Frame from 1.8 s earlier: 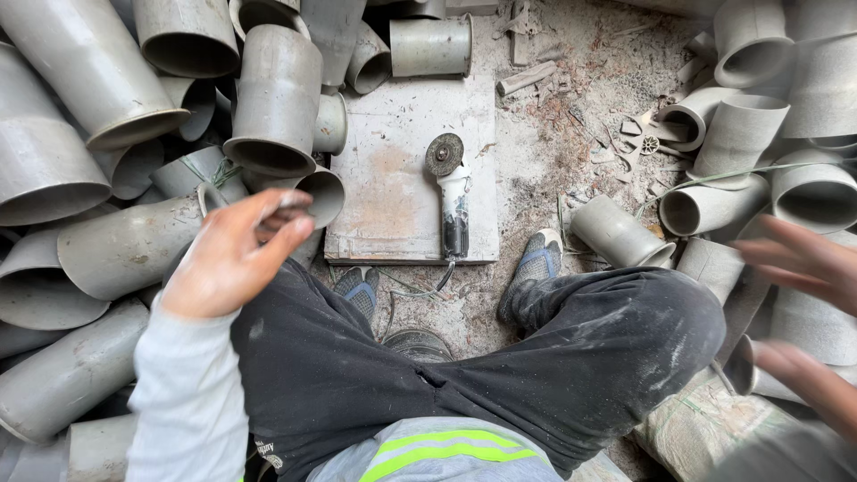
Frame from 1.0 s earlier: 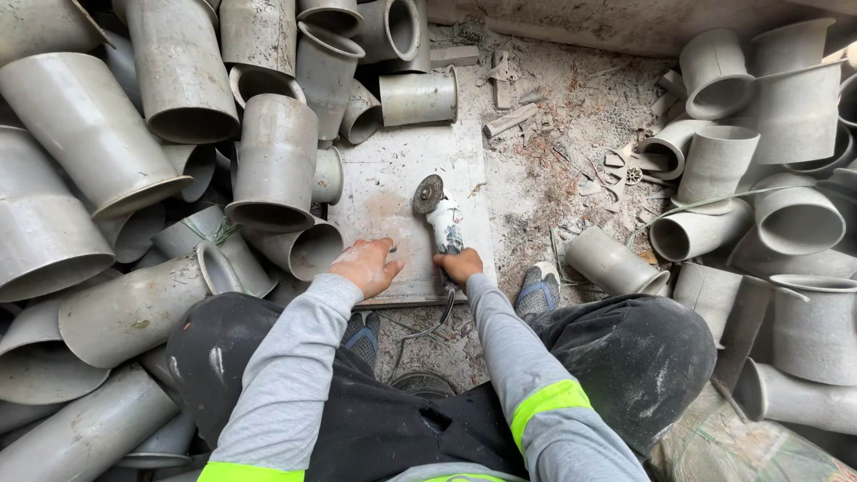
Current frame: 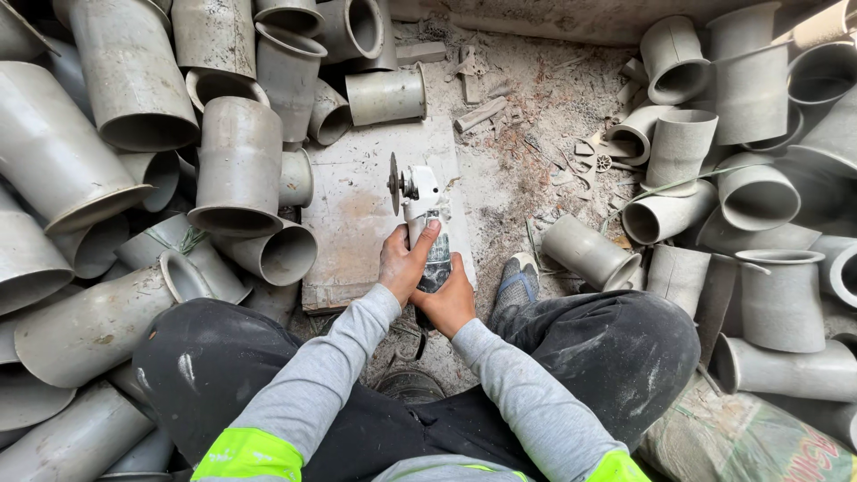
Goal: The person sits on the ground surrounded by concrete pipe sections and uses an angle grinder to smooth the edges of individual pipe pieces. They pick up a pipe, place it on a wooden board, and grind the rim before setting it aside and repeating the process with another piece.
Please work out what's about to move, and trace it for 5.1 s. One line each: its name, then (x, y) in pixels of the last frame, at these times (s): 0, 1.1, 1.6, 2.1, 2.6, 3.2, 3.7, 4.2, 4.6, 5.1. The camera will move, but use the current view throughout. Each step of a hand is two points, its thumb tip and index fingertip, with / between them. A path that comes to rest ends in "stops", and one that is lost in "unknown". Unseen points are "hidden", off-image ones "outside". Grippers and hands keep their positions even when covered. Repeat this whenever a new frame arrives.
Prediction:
white angle grinder: (424, 218) (412, 227) (428, 221) (411, 227) (403, 232) (473, 209) (499, 201) (474, 200) (446, 192) (435, 190)
grey flanged pipe section: (238, 163) (238, 163) (238, 163) (238, 163) (238, 163) (247, 166) (308, 171) (403, 222) stops
left hand: (434, 225)/(429, 236) (417, 219)/(417, 247) (422, 222)/(430, 239) (413, 221)/(418, 244) (407, 227)/(415, 241) (228, 218)/(195, 172) (278, 221)/(259, 190) (385, 260)/(370, 229) stops
right hand: (404, 287)/(438, 261) (390, 288)/(429, 265) (406, 276)/(435, 258) (390, 285)/(431, 264) (386, 288)/(424, 268) (445, 261)/(470, 242) (466, 257)/(489, 237) (455, 251)/(473, 229) (436, 239)/(452, 221) (429, 235)/(441, 219)

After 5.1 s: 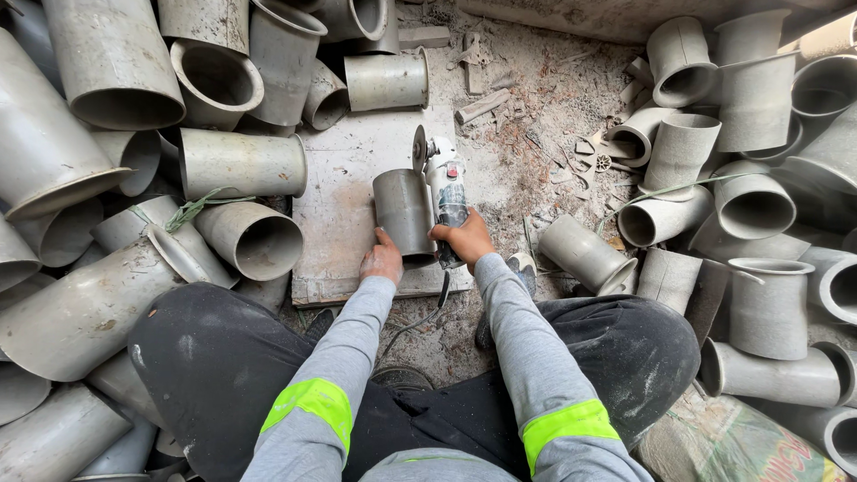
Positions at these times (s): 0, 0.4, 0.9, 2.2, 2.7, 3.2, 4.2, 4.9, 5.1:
white angle grinder: (446, 189) (445, 184) (443, 185) (438, 192) (439, 198) (438, 207) (444, 226) (446, 239) (446, 240)
right hand: (434, 234)/(446, 217) (435, 228)/(448, 213) (432, 229)/(446, 213) (429, 237)/(447, 219) (429, 246)/(447, 227) (430, 256)/(449, 237) (433, 275)/(464, 250) (435, 288)/(463, 260) (435, 291)/(462, 264)

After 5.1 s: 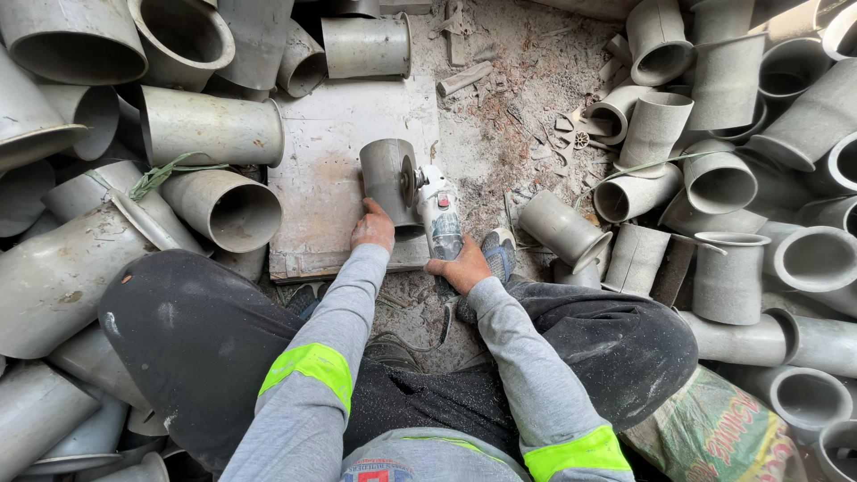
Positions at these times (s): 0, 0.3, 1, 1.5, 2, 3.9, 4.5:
white angle grinder: (439, 214) (440, 219) (442, 230) (446, 242) (495, 190) (424, 189) (440, 153)
grey flanged pipe section: (388, 185) (389, 184) (389, 184) (392, 186) (315, 223) hidden hidden
left hand: (378, 221)/(360, 199) (378, 220)/(360, 198) (379, 219)/(361, 199) (382, 220)/(365, 203) (335, 161)/(321, 156) (534, 466)/(579, 442) outside
right hand: (428, 267)/(454, 240) (429, 273)/(456, 245) (432, 285)/(457, 256) (438, 294)/(470, 260) (470, 237)/(482, 223) (417, 247)/(433, 219) (425, 221)/(438, 191)

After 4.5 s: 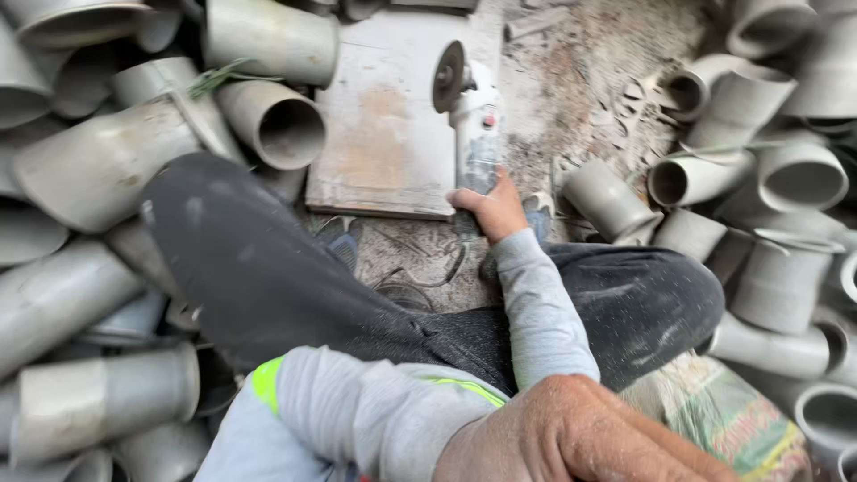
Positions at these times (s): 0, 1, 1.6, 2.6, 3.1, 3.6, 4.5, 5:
white angle grinder: (475, 134) (485, 139) (481, 145) (521, 145) (530, 137) (525, 140) (505, 126) (479, 94)
brownish-grey flanged pipe section: (272, 122) (272, 122) (293, 177) (362, 123) (354, 127) (393, 162) (441, 137) (434, 130)
left hand: outside outside (296, 159)/(269, 150) (334, 88)/(338, 68) (318, 112)/(285, 91) (379, 188)/(335, 145) (415, 173)/(403, 149) (416, 176)/(404, 148)
right hand: (455, 201)/(471, 173) (466, 200)/(478, 177) (462, 200)/(480, 178) (495, 197)/(510, 177) (502, 189)/(519, 170) (497, 188)/(511, 172) (483, 179)/(505, 158) (464, 140)/(487, 124)

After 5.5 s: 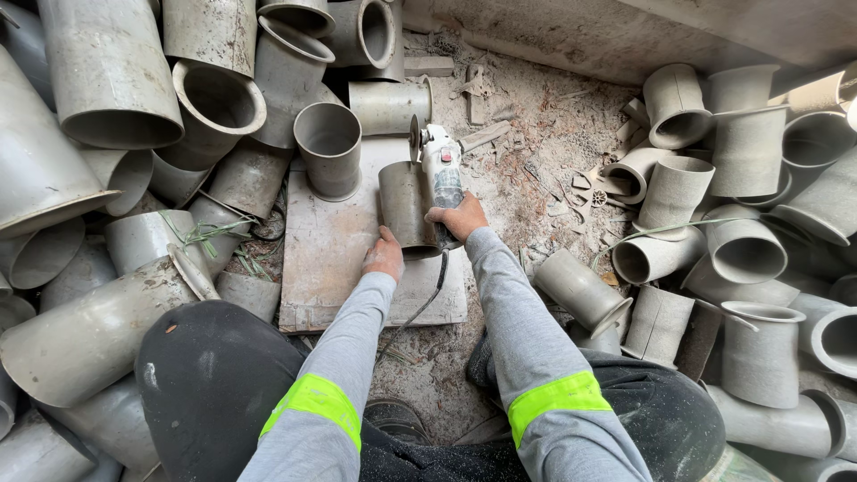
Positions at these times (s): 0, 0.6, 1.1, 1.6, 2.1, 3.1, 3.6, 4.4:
white angle grinder: (442, 174) (442, 174) (442, 176) (443, 181) (443, 189) (445, 206) (448, 216) (449, 230)
right hand: (432, 216)/(451, 200) (432, 216)/(453, 202) (433, 219)/(453, 206) (434, 224)/(455, 211) (435, 232)/(453, 217) (436, 250)/(458, 233) (437, 262)/(460, 243) (437, 278)/(460, 255)

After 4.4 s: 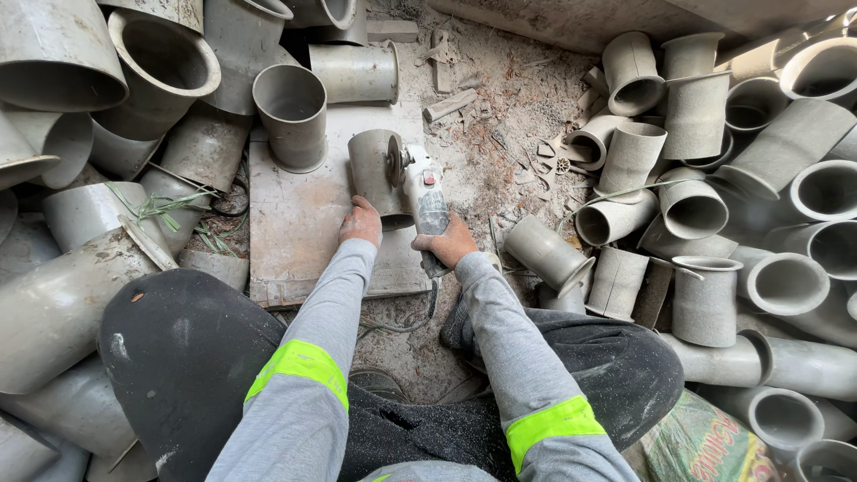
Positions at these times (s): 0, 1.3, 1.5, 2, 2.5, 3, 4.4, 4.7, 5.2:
white angle grinder: (426, 197) (430, 214) (431, 219) (435, 226) (490, 204) (511, 216) (455, 195) (423, 172) (407, 153)
pale grey flanged pipe section: (292, 116) (292, 116) (292, 116) (292, 116) (292, 116) hidden (368, 206) (365, 191) (369, 190)
left hand: (367, 218)/(351, 197) (368, 216)/(353, 197) (368, 215)/(353, 196) (369, 216)/(354, 196) (380, 207)/(368, 194) outside (363, 244)/(337, 205) (352, 229)/(333, 200) (356, 224)/(338, 202)
right hand: (416, 245)/(437, 223) (422, 264)/(448, 236) (425, 269)/(453, 241) (426, 275)/(457, 244) (474, 260)/(487, 235) (492, 255)/(500, 246) (443, 246)/(455, 226) (418, 220)/(432, 202) (400, 195)/(420, 179)

